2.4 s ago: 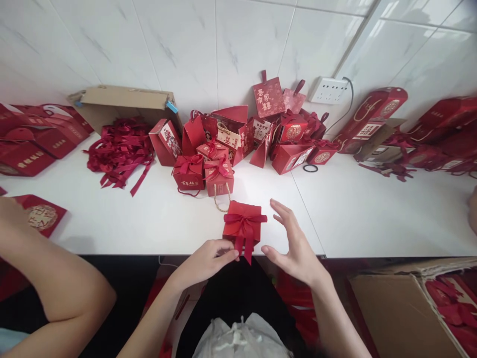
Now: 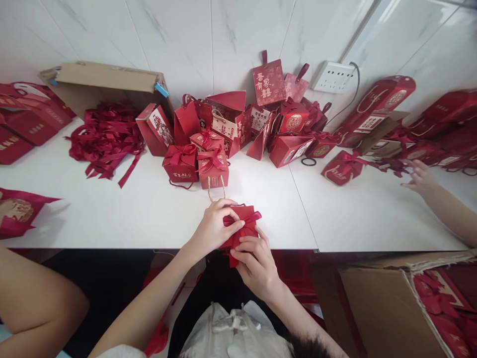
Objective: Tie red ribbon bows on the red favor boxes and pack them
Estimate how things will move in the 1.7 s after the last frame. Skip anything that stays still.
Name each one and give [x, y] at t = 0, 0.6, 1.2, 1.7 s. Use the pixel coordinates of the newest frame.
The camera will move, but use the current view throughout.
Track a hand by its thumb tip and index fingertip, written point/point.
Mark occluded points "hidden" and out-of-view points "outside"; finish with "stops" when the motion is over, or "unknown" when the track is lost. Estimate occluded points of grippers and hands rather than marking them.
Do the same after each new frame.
left hand: [243, 221]/[239, 224] [243, 220]/[240, 223] [243, 222]/[239, 224] [230, 210]/[229, 203]
right hand: [240, 254]/[231, 256] [233, 264]/[226, 267] [249, 251]/[259, 269] [275, 211]/[273, 225]

